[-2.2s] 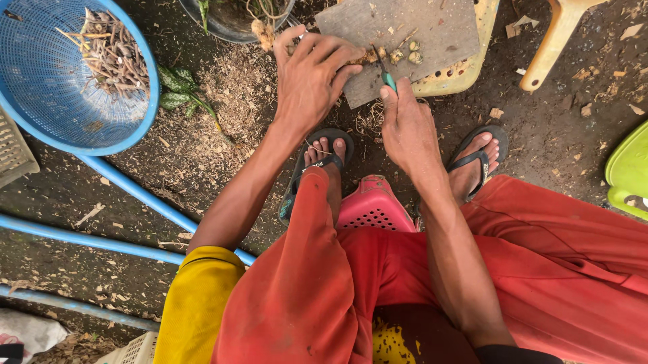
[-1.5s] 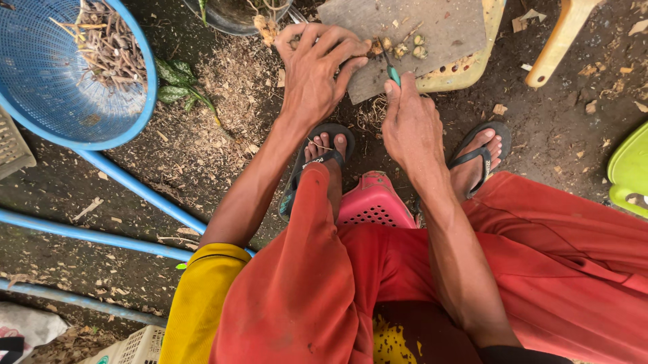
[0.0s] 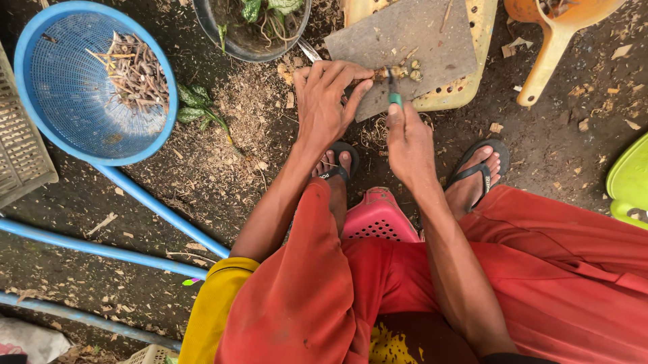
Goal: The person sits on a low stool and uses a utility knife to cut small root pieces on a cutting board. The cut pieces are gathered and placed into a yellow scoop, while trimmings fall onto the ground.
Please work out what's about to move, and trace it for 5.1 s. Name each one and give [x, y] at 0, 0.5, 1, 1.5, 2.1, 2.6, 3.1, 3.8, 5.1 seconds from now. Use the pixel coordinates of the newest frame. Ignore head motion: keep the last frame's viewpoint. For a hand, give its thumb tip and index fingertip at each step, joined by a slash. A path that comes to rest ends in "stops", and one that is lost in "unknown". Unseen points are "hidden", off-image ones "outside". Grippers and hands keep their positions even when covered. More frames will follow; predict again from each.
green-handled utility knife: [394, 97] [397, 96] [393, 104] [385, 100] [385, 100] [393, 112] [383, 107] [393, 112] [413, 93]
long knobby brown root: [332, 74] [332, 78] [329, 78] [327, 78] [329, 80] [338, 87] stops
left hand: [371, 85]/[369, 74] [366, 88]/[365, 76] [369, 87]/[366, 76] [367, 86]/[368, 74] [371, 88]/[369, 75] [362, 94]/[359, 74] [366, 94]/[367, 81] [367, 94]/[365, 80] [366, 87]/[364, 78]
right hand: [393, 107]/[393, 114] [398, 119]/[403, 85] [394, 114]/[402, 106] [381, 111]/[394, 107] [380, 111]/[392, 109] [392, 121]/[398, 121] [381, 115]/[391, 117] [386, 127]/[393, 119] [410, 111]/[413, 118]

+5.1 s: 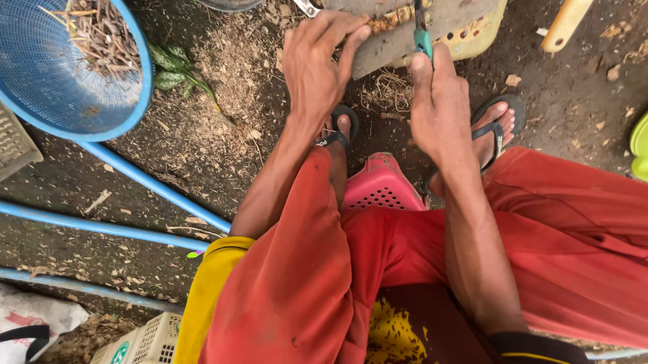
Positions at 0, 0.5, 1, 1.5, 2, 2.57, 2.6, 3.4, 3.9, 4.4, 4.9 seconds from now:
green-handled utility knife: [422, 39] [383, 62] [381, 61] [383, 55] [381, 47] [380, 49] [381, 48] [387, 54] [390, 53] [390, 54] [388, 58]
right hand: [419, 63]/[423, 71] [379, 73]/[390, 72] [376, 70]/[387, 75] [378, 65]/[390, 71] [377, 58]/[390, 66] [376, 61]/[389, 68] [375, 62]/[389, 68] [385, 60]/[393, 63] [388, 63]/[396, 63] [387, 65]/[396, 70] [385, 66]/[397, 72]

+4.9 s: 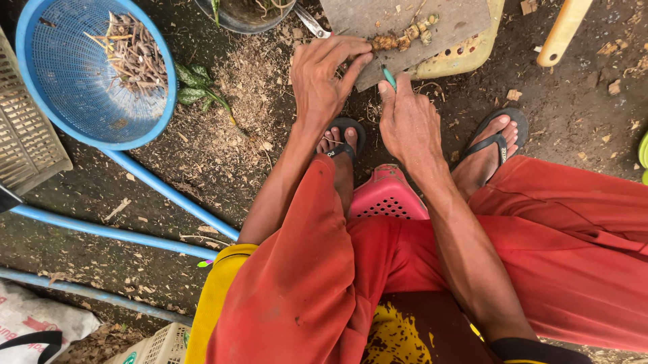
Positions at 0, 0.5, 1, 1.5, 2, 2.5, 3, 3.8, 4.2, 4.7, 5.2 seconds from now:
green-handled utility knife: [388, 76] [387, 77] [387, 70] [383, 71] [385, 69] [388, 68] [441, 21] [414, 21] outside outside outside
long knobby brown root: [332, 55] [333, 56] [336, 63] [340, 70] [344, 62] [343, 47] [364, 57] [371, 53] [441, 7] outside outside
bunch of cut root pieces: [409, 35] [409, 35] [409, 35] [409, 35] [409, 35] [409, 35] [412, 24] [394, 45] [482, 11] outside outside
left hand: [368, 56]/[364, 48] [364, 60]/[365, 52] [360, 66]/[364, 60] [363, 65]/[361, 60] [362, 64]/[363, 53] [351, 48]/[346, 27] [383, 67]/[368, 24] [386, 52]/[381, 19] [471, 15]/outside outside outside
right hand: [384, 83]/[396, 89] [383, 84]/[397, 93] [383, 82]/[397, 89] [381, 81]/[394, 89] [386, 74]/[388, 85] [386, 73]/[394, 79] [433, 35]/outside [404, 50]/[421, 1] [492, 22]/outside outside outside

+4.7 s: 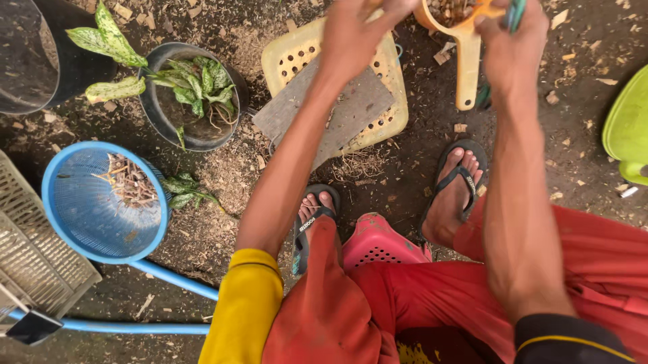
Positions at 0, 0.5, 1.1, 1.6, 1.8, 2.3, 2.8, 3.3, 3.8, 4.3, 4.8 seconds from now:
green-handled utility knife: [514, 16] [362, 87] [333, 133] [320, 142] [318, 142] [317, 142] [317, 140] [314, 136] [319, 137] [319, 142] [315, 155]
long knobby brown root: [293, 116] [276, 109] [293, 134] [287, 138] [283, 139] [282, 142] [283, 144] [283, 142] [285, 143] [277, 139] [279, 151]
left hand: [411, 9]/outside [280, 122]/[273, 100] [299, 138]/[292, 127] [298, 138]/[292, 131] [298, 135]/[293, 130] [297, 134]/[293, 130] [299, 135]/[294, 131] [298, 134]/[292, 132] [300, 134]/[295, 131] [292, 130]/[285, 126] [294, 146]/[289, 138]
right hand: [477, 28]/[486, 18] [350, 94]/[358, 86] [333, 142]/[334, 129] [322, 149]/[321, 131] [323, 150]/[326, 145] [319, 148]/[328, 150] [318, 146]/[327, 146] [314, 145]/[325, 143] [317, 145]/[329, 146] [321, 149]/[332, 147] [320, 164]/[330, 162]

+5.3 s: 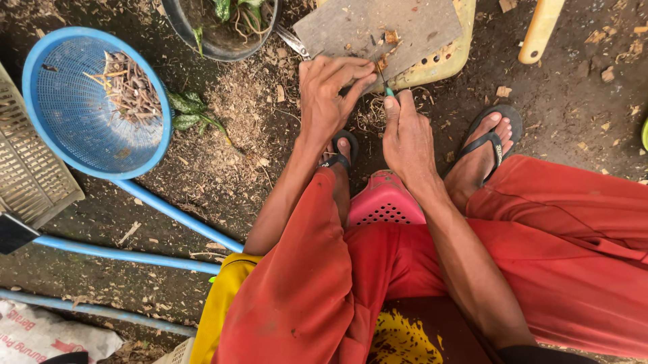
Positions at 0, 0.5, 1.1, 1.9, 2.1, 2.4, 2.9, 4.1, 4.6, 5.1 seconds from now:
left hand: [371, 78]/[368, 67] [372, 77]/[370, 66] [371, 79]/[370, 68] [365, 76]/[359, 65] [364, 78]/[361, 71] [360, 80]/[361, 76] [362, 78]/[360, 70] [362, 76]/[360, 69] [358, 74]/[351, 59] [361, 72]/[355, 65]
right hand: [388, 98]/[394, 104] [386, 100]/[393, 106] [383, 91]/[386, 95] [387, 94]/[391, 102] [384, 99]/[392, 107] [387, 101]/[394, 108] [381, 103]/[389, 109] [385, 87]/[383, 90] [384, 92]/[385, 92] [378, 93]/[385, 102]

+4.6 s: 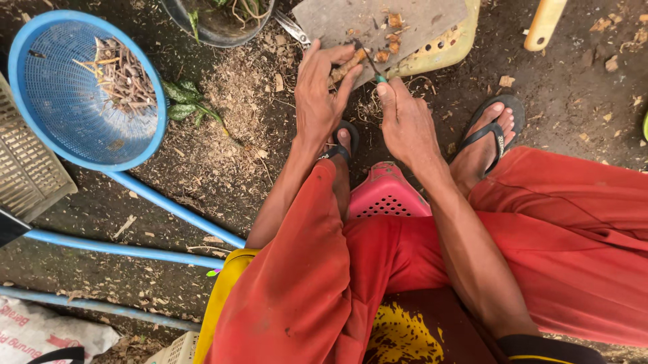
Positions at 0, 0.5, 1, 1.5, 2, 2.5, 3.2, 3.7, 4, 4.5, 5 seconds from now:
right hand: [386, 85]/[386, 86] [379, 86]/[386, 96] [377, 85]/[385, 93] [377, 79]/[381, 86] [384, 90]/[385, 101] [382, 89]/[388, 101] [382, 93]/[389, 101] [381, 90]/[388, 101] [381, 88]/[388, 100] [376, 81]/[383, 91] [376, 77]/[381, 82]

